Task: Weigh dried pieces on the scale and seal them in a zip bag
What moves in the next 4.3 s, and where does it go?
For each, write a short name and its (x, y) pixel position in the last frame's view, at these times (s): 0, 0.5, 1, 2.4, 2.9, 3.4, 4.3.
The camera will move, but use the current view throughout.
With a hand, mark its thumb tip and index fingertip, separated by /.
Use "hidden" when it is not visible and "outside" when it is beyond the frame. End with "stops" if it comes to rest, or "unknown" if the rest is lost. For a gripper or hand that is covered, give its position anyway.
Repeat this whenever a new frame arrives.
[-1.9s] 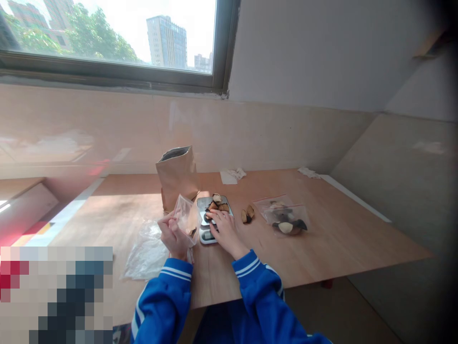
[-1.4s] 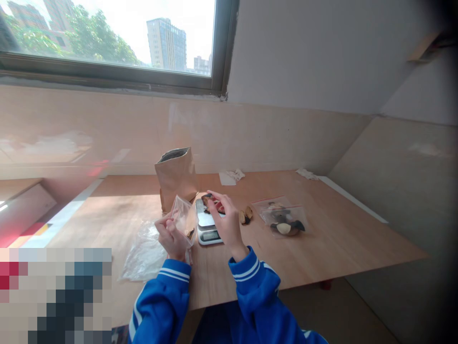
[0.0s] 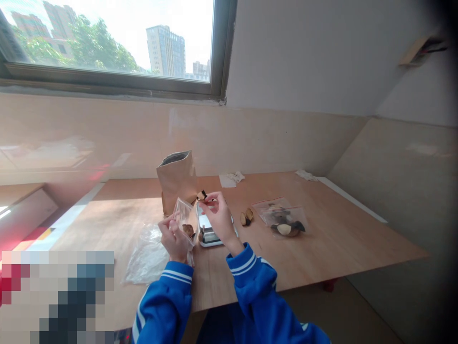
clear zip bag with red seal: (184, 224) (185, 222) (183, 223) (182, 222) (183, 221) (180, 221) (236, 252)
bunch of dark dried peel pieces: (203, 197) (199, 249) (197, 252) (186, 229) (187, 229) (186, 228) hidden
pale dried peel piece: (218, 200) (218, 200) (218, 200) (216, 200) (222, 183) (180, 216) hidden
left hand: (172, 222)/(175, 218) (171, 222)/(173, 219) (167, 225)/(171, 222) (168, 224)/(173, 223) (168, 223)/(172, 223) (163, 224)/(169, 225) (211, 236)/(208, 224)
right hand: (202, 204)/(208, 201) (199, 216)/(193, 214) (201, 263)/(194, 254) (223, 207)/(216, 198) (220, 195)/(228, 183) (205, 239)/(205, 226) (258, 238)/(247, 239)

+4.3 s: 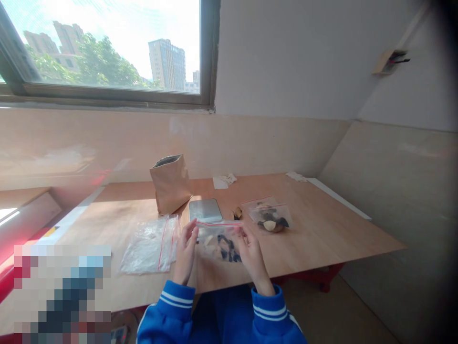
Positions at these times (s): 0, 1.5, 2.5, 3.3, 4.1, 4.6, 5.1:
clear zip bag with red seal: (218, 243) (215, 248) (212, 252) (211, 253) stops
left hand: (197, 229)/(196, 220) (191, 241)/(191, 238) (195, 246)/(194, 244) (197, 248)/(197, 245) (202, 249)/(202, 246) (200, 250)/(199, 246) (204, 251)/(202, 245)
right hand: (235, 229)/(227, 231) (242, 234)/(236, 235) (233, 238)/(231, 238) (227, 240)/(223, 239) (229, 240)/(226, 238) (223, 244)/(220, 241) (221, 247)/(216, 241)

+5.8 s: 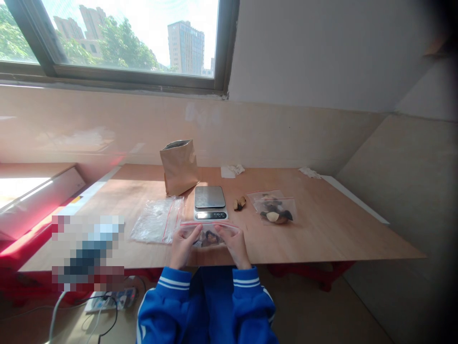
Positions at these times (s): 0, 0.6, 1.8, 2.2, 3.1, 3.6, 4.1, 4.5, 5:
clear zip bag with red seal: (209, 236) (209, 236) (209, 236) (211, 236) (205, 241) (241, 226) (288, 228) (285, 222) (285, 222)
pale dried peel piece: hidden hidden hidden hidden (190, 249) (229, 227) (257, 225) (274, 223) (274, 223)
left hand: (202, 227)/(202, 224) (206, 229)/(207, 225) (210, 229)/(211, 226) (208, 225)/(212, 223) (174, 220)/(191, 221) (186, 218)/(200, 215) (170, 211)/(172, 209) (180, 193)/(157, 180) (176, 191)/(173, 189)
right hand: (215, 227)/(213, 224) (216, 226)/(215, 227) (214, 224)/(213, 226) (219, 222)/(216, 226) (255, 218)/(237, 233) (263, 212)/(258, 217) (274, 221)/(281, 212) (240, 207)/(238, 196) (241, 205)/(235, 202)

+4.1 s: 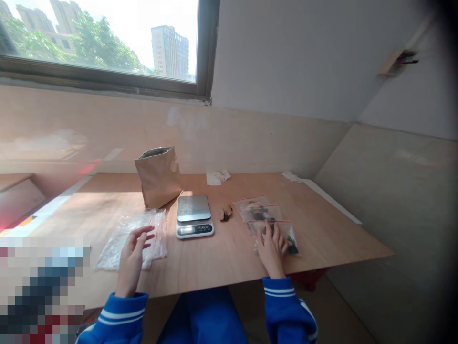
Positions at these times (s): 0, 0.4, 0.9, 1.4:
pale dried peel piece: (244, 238) (262, 234) stops
left hand: (147, 232)/(150, 228) (160, 207)/(134, 193) (157, 204)/(153, 202) (154, 208)/(152, 203)
right hand: (261, 231)/(268, 221) (227, 218)/(224, 206) (228, 216)/(222, 213) (228, 211)/(222, 208)

